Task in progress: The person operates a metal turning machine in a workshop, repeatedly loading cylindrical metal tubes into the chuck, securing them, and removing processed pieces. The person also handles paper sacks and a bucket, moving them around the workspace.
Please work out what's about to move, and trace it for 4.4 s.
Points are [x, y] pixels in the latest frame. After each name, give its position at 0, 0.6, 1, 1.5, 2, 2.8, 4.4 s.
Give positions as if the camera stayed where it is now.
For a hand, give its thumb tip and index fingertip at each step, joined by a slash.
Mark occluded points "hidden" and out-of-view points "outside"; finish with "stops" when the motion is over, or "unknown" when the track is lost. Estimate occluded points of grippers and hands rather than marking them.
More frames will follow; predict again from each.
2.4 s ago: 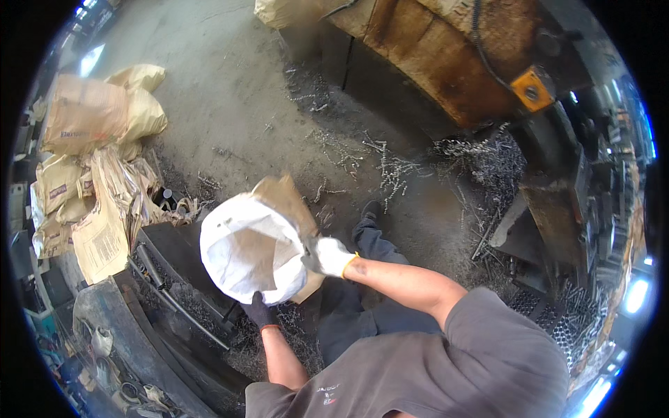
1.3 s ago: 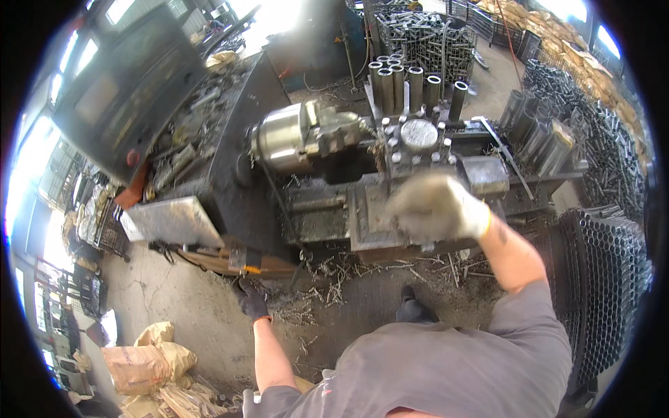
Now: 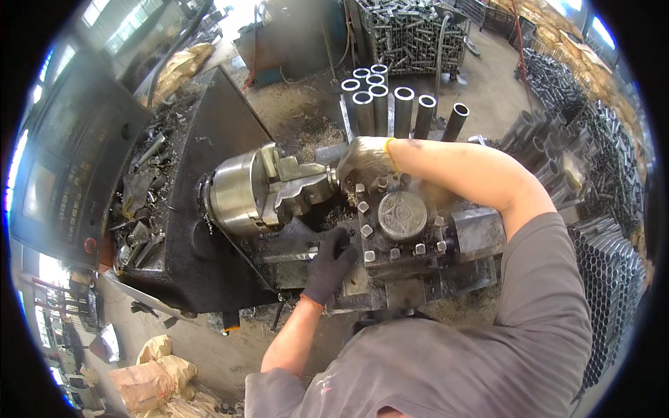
steel tube: [326, 177] [326, 177] [326, 177] [326, 177] [326, 177] [337, 170] [388, 169]
steel tube: [402, 112] [402, 112] [402, 112] [402, 112] [402, 112] [402, 112] [410, 132]
tangle of metal shavings: [340, 216] [340, 216] [340, 216] [334, 215] [230, 115] hidden hidden
left hand: [355, 249]/[345, 229] [333, 222]/[331, 222] [251, 254]/[255, 259] [357, 222]/[351, 222] [244, 124]/[241, 132] [340, 181]/[332, 163] [304, 238]/[298, 226]
right hand: [336, 197]/[333, 196] [342, 188]/[345, 181] [395, 165]/[395, 163] [369, 172]/[367, 169] [388, 169]/[388, 167] [341, 191]/[346, 189] [419, 130]/[418, 124]

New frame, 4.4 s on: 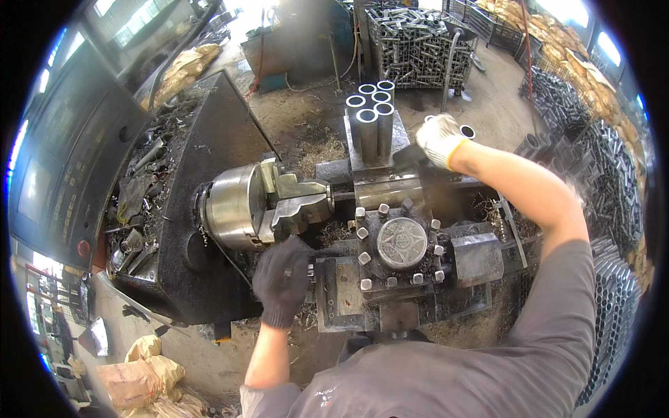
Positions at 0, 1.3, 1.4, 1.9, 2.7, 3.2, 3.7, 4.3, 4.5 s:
steel tube: [389, 189] hidden hidden [398, 177] [452, 339] [313, 416] outside outside outside
steel tube: [414, 153] [355, 195] [351, 194] [326, 199] [326, 199] hidden hidden hidden hidden
left hand: [300, 257]/[295, 246] [208, 346]/[221, 350] [209, 345]/[220, 350] [202, 346]/[204, 347] [295, 355]/[273, 327] outside outside outside outside
right hand: [423, 151]/[422, 144] [380, 207]/[373, 187] [366, 212]/[357, 187] [413, 185]/[410, 179] [441, 346]/[426, 352] outside outside outside outside

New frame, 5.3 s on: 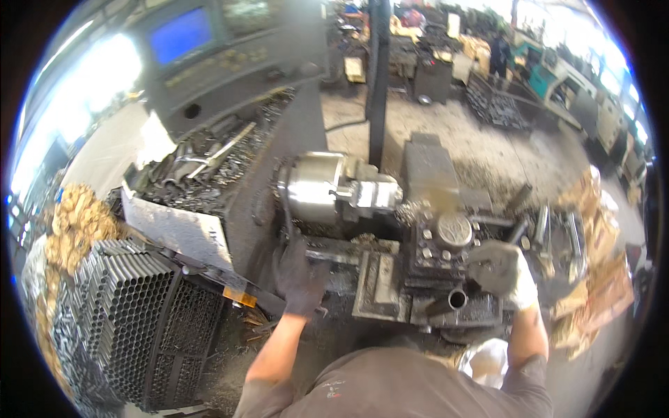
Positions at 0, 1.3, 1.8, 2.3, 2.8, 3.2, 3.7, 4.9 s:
steel tube: [446, 303] [446, 303] [446, 303] [446, 303] [424, 178] [411, 204] [378, 192] [372, 204]
steel tube: [389, 195] [411, 202] [535, 244] hidden hidden hidden hidden hidden
left hand: [320, 267]/[305, 247] [399, 208]/[401, 182] [390, 209]/[392, 186] [390, 205]/[397, 176] [274, 297]/[276, 293] [229, 307]/[238, 312] [229, 307]/[237, 306] [304, 389]/[299, 388]
right hand: [467, 271]/[467, 259] [413, 215]/[412, 215] [519, 275]/[521, 277] [486, 323]/[494, 299] [456, 191]/[454, 181] [434, 212]/[430, 204] [391, 194]/[383, 175] [339, 348]/[328, 343]

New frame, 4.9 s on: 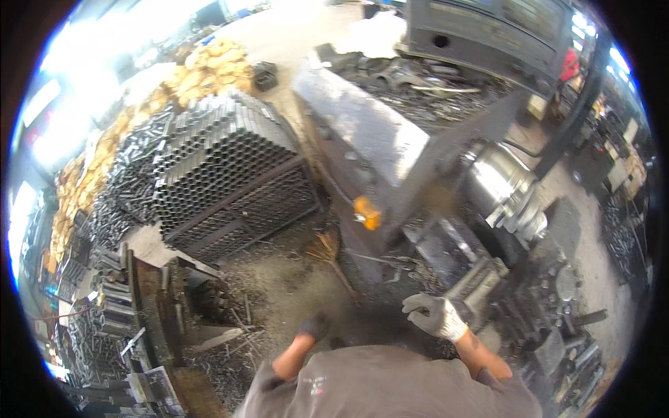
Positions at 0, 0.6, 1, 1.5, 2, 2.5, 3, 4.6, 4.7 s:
steel tube: hidden hidden hidden hidden [162, 251] outside outside outside outside
steel tube: hidden hidden hidden hidden [143, 253] [162, 409] outside stops
left hand: [329, 326]/[324, 321] [283, 406]/[289, 410] [237, 330]/[242, 334] [236, 312]/[243, 318] [191, 311]/[182, 321] outside outside outside outside
right hand: [414, 315]/[408, 305] [258, 276]/[255, 271] [178, 193]/[174, 191] [173, 189]/[176, 188] [144, 238]/[145, 243] [159, 403]/[159, 401] [158, 416]/outside outside outside

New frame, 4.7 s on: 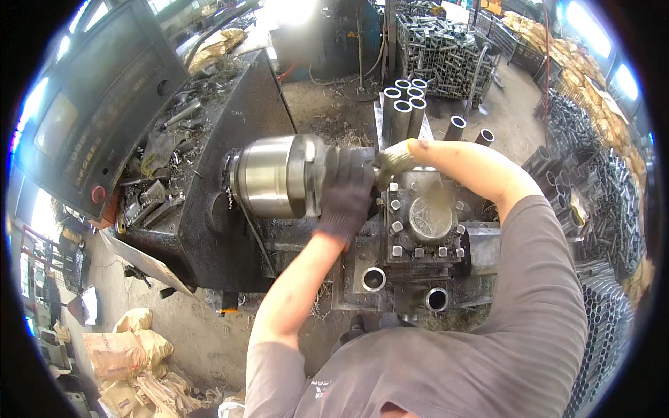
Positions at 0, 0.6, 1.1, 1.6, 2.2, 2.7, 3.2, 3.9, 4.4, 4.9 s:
steel tube: [376, 173] [421, 179] [421, 179] hidden hidden [449, 157] [511, 281] [326, 379] outside outside
steel tube: [372, 278] [373, 282] [384, 164] [390, 176] [353, 166] [358, 184] [358, 184] hidden hidden hidden
left hand: [364, 185]/[367, 160] [377, 291]/[372, 266] [348, 239]/[331, 227] [261, 299]/[271, 299] [211, 316]/[223, 323] [172, 289]/[158, 285] [221, 233]/[205, 211] outside outside outside
right hand: [386, 181]/[390, 173] [417, 152]/[405, 138] [428, 150]/[422, 138] [418, 189]/[422, 181] [373, 188]/[366, 182] [447, 170]/[449, 160] [509, 287]/[509, 259] [335, 392]/[322, 375] outside outside

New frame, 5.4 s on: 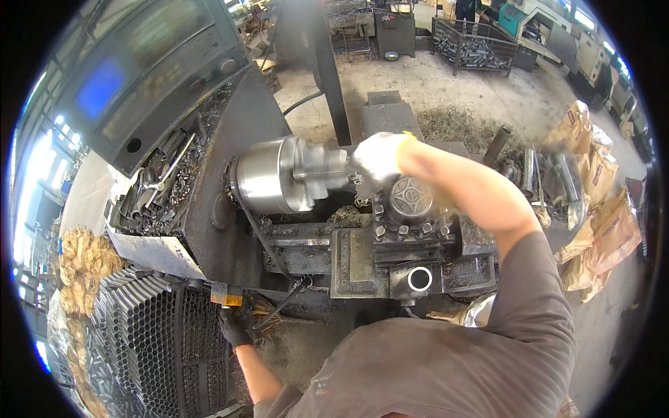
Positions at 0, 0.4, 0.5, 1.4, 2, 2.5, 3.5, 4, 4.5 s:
steel tube: [341, 168] [341, 168] [341, 168] [415, 115] [490, 324] hidden hidden hidden hidden
steel tube: [412, 281] [412, 281] [412, 281] [412, 281] [412, 281] [399, 269] [374, 170] [340, 168] [340, 168]
left hand: [230, 308]/[231, 309] [268, 337]/[269, 335] [284, 350]/[284, 351] [303, 334]/[302, 333] [272, 226]/[248, 218] [273, 238]/[251, 223] [221, 314]/[234, 308] [223, 310]/[231, 311] [210, 128]/[186, 107]
right hand: [369, 197]/[359, 181] [394, 144]/[374, 138] [414, 128]/[411, 115] [425, 146]/[428, 140] [508, 299]/[511, 295] [406, 277]/[401, 249] [402, 179]/[402, 173] [373, 166]/[358, 132] [477, 222]/[468, 203]

